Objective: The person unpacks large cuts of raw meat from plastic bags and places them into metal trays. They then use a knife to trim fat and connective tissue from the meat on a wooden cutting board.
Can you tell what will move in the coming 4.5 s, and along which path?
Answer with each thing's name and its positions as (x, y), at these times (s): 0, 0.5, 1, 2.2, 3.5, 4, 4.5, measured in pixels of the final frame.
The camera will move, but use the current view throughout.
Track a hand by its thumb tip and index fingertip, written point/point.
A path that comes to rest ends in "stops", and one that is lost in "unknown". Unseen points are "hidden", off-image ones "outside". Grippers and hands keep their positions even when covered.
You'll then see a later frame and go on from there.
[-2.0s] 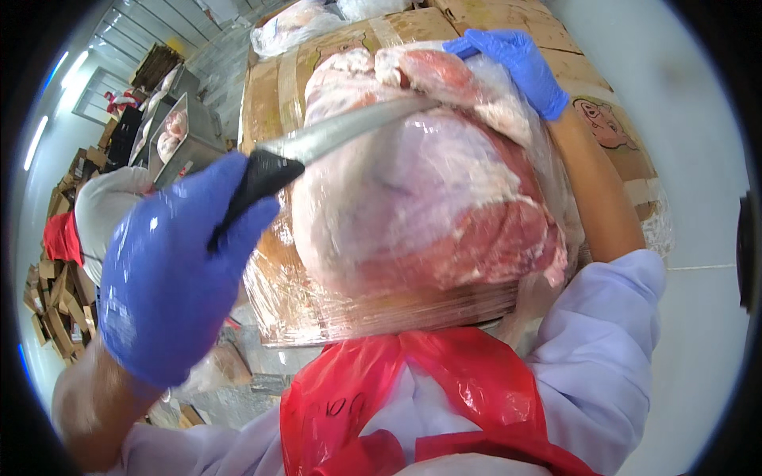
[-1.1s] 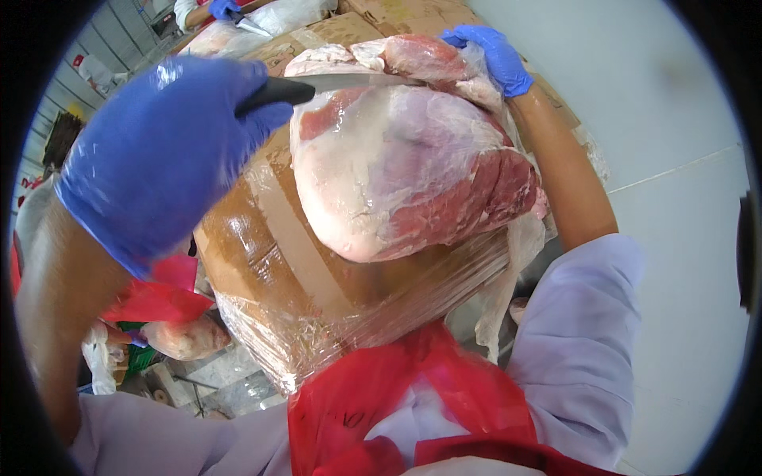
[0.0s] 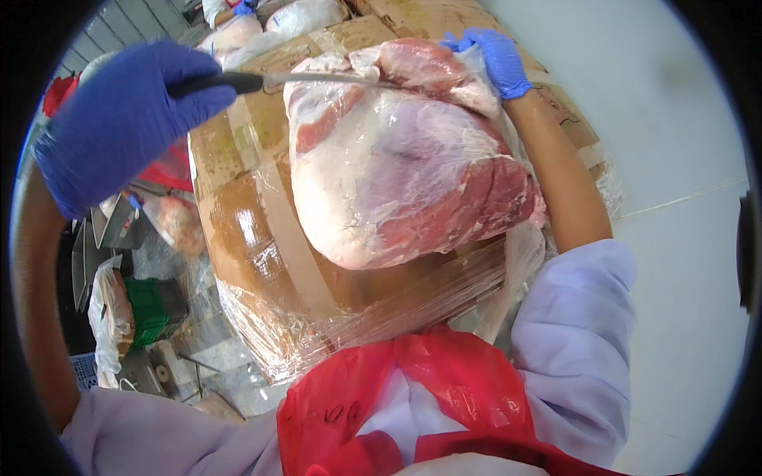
large knife with black handle: (277, 80) (301, 115) (283, 125) (335, 141) (286, 96) (298, 81) (304, 79)
clear plastic bag: (524, 196) (501, 165) (510, 185) (498, 125) (561, 111) (556, 158) (548, 200)
left hand: (217, 100)/(207, 80) (266, 154)/(249, 126) (234, 163)/(223, 140) (312, 189)/(286, 159) (232, 127)/(219, 97) (251, 104)/(235, 78) (255, 100)/(236, 80)
right hand: (465, 40)/(462, 51) (465, 43)/(468, 59) (455, 41)/(453, 42) (394, 40)/(390, 46) outside/(589, 9) (589, 87)/(572, 72) (507, 135)/(505, 131)

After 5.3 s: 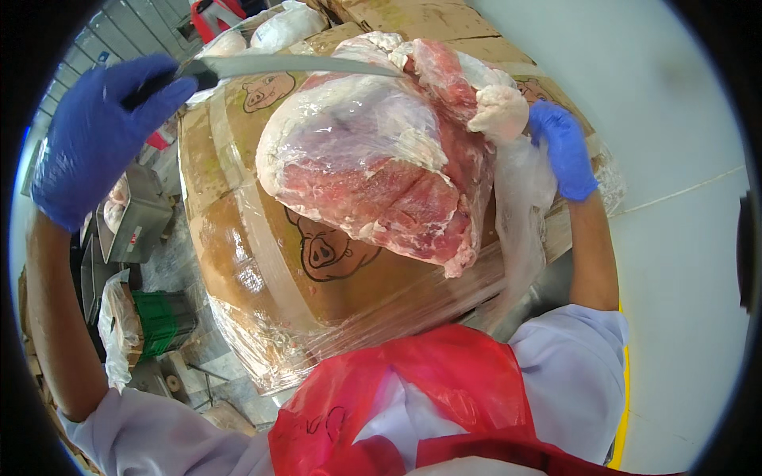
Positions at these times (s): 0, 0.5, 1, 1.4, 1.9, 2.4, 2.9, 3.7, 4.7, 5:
large knife with black handle: (236, 65) (319, 38) (338, 52) (288, 67) (296, 100) (272, 84) (304, 73) (300, 107) (255, 122) (258, 103)
large cut of raw pork: (387, 145) (368, 154) (372, 158) (384, 161) (406, 153) (405, 148) (408, 150) (405, 152) (381, 152) (379, 144)
clear plastic bag: (523, 190) (503, 172) stops
left hand: (174, 86)/(165, 67) (216, 51)/(223, 33) (232, 59)/(229, 40) (248, 89)/(232, 68) (268, 138)/(249, 135) (239, 105)/(219, 101) (271, 92)/(244, 78) (280, 137)/(255, 135) (227, 148)/(211, 165) (227, 134)/(207, 148)
right hand: (540, 108)/(530, 113) (471, 109)/(481, 67) (502, 94)/(497, 86) (530, 82)/(515, 70) (540, 64)/(526, 52) (536, 66)/(519, 53) (539, 70)/(526, 58) (537, 66)/(520, 51) (418, 56)/(417, 48) (442, 64)/(436, 58)

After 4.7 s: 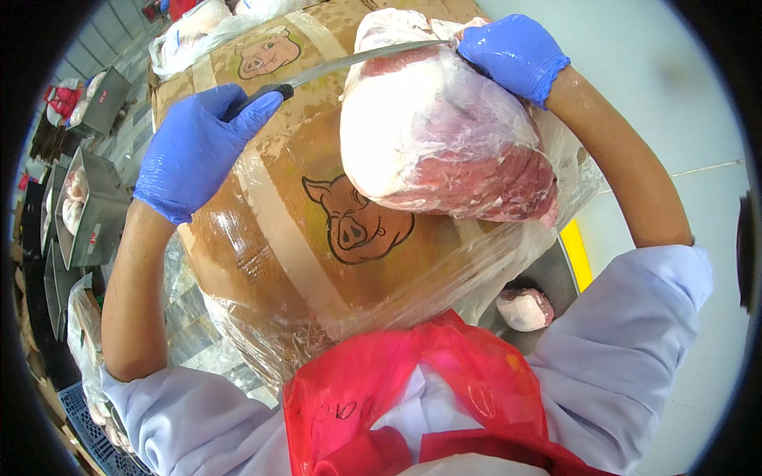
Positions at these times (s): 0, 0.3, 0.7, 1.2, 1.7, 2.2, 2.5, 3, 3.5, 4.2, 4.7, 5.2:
large knife with black handle: (310, 75) (319, 53) (375, 7) (385, 24) outside (489, 40) (413, 51) (394, 75) (382, 30) (363, 23) (379, 41) (231, 168)
large cut of raw pork: (438, 129) (441, 123) (443, 124) (442, 125) (436, 123) (431, 128) (403, 130) (425, 132) (429, 129) (414, 136) (429, 131) (449, 125)
left hand: (273, 100)/(235, 123) (277, 83)/(235, 100) (326, 19)/(272, 10) (346, 34)/(300, 25) outside (434, 55)/(375, 20) (396, 72)/(345, 52) (367, 107)/(316, 102) (325, 43)/(274, 39) (318, 21)/(301, 9) (346, 54)/(302, 48) (216, 194)/(199, 215)
right hand: (475, 46)/(472, 37) (497, 58)/(492, 51) (509, 80)/(500, 69) (516, 83)/(505, 73) (510, 69)/(503, 54) (517, 35)/(503, 31) (499, 37)/(491, 37) (504, 38)/(496, 42) (507, 40)/(495, 40) (504, 39)/(491, 39) (513, 46)/(502, 40) (523, 43)/(506, 17)

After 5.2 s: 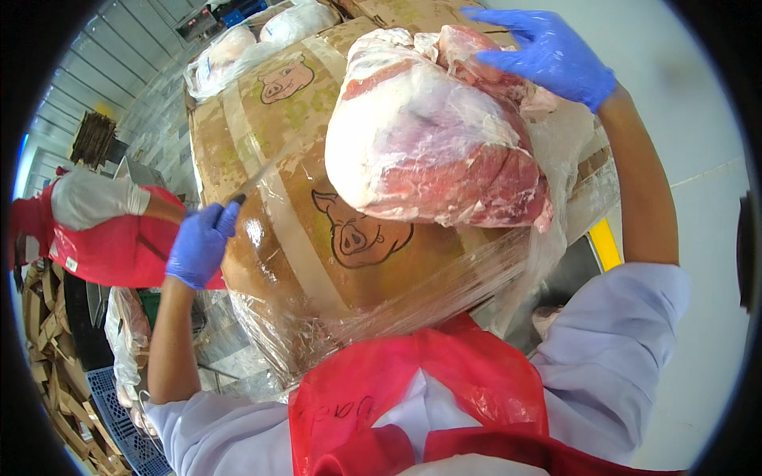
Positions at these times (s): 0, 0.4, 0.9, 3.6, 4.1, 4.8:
large knife with black handle: (254, 181) (289, 192) (293, 204) (293, 204) hidden hidden
large cut of raw pork: (436, 133) (435, 131) (439, 131) (447, 147) (503, 120) (472, 144)
clear plastic bag: (557, 167) (557, 167) (557, 167) (577, 180) (568, 202) (530, 242)
left hand: (240, 203)/(229, 220) (273, 217)/(255, 226) (302, 138)/(296, 117) (536, 115)/(541, 108) (550, 196)/(558, 184) (493, 224)/(506, 208)
right hand: (494, 40)/(475, 17) (468, 55)/(465, 50) (512, 71)/(499, 62) (692, 153)/(695, 139) (678, 142)/(679, 128) (621, 136)/(613, 130)

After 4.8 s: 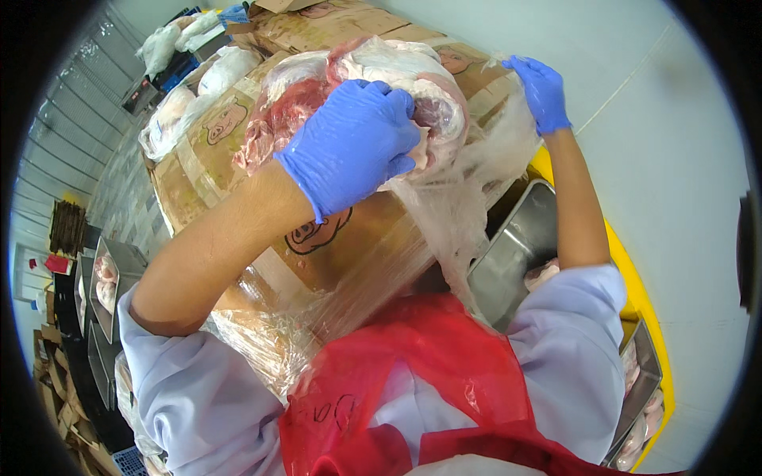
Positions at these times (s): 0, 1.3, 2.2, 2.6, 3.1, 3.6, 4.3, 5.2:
large knife with black handle: hidden (247, 208) (185, 214) (240, 195) (235, 158) (227, 138) (329, 124) (263, 104)
large cut of raw pork: (351, 105) (331, 133) (334, 133) (349, 131) (359, 129) (354, 135) (362, 128) (363, 124)
clear plastic bag: (470, 190) (448, 241) (447, 289) (476, 203) (489, 190) (481, 189) (484, 157) (483, 158)
left hand: (398, 164)/(402, 144) (233, 255)/(218, 251) (156, 264)/(153, 252) (187, 250)/(182, 216) (178, 220)/(175, 185) (169, 195)/(169, 160) (275, 154)/(290, 102) (156, 145)/(175, 101)
right hand: (513, 61)/(505, 61) (399, 168)/(387, 148) (440, 179)/(438, 148) (435, 28)/(441, 35) (438, 42)/(431, 49) (432, 50)/(416, 39) (433, 52)/(413, 48) (440, 51)/(413, 49)

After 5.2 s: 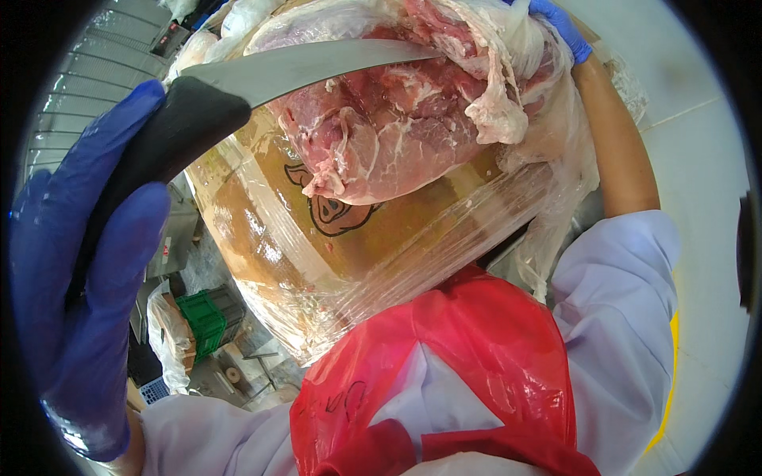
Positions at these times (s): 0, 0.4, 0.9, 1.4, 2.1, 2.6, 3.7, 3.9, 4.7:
large knife with black handle: (248, 81) (282, 41) (293, 82) (287, 146) (241, 72) outside (250, 101) (237, 68) (303, 236)
large cut of raw pork: (402, 86) (402, 81) (414, 78) (397, 99) (403, 79) (391, 79) (414, 99) (414, 99) (389, 81)
clear plastic bag: (554, 149) (551, 139) (558, 144) (555, 145) (557, 142) (549, 131) (566, 157) (553, 230) (560, 159)
left hand: (104, 210)/(105, 143) (104, 166)/(129, 67) (177, 188)/(191, 97) (256, 235)/(233, 178) (155, 158)/(155, 87) (169, 51)/outside (190, 192)/(177, 128) (164, 137)/(166, 81) (281, 307)/(256, 266)
right hand: outside (495, 4)/outside (515, 3)/outside outside outside outside (590, 97)/(580, 87) (555, 192)/(545, 196) outside

